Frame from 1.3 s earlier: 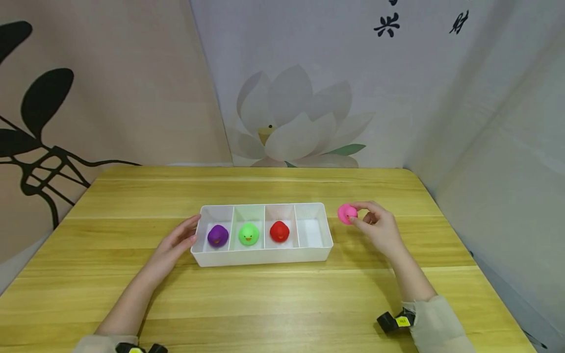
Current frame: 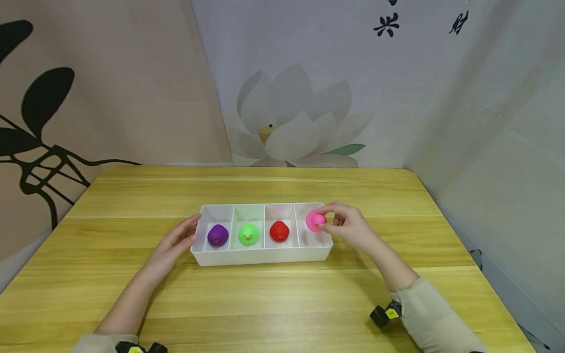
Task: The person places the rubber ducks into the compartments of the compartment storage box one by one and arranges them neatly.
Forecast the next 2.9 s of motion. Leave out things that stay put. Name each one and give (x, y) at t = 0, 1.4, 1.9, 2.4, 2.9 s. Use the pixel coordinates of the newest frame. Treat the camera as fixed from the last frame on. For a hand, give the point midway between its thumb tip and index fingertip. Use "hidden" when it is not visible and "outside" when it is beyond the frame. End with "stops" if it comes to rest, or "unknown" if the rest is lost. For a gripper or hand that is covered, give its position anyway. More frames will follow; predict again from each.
pink rubber duck: (315, 222) (308, 231) stops
right hand: (312, 220) (302, 228) (305, 230) (306, 227) (323, 222)

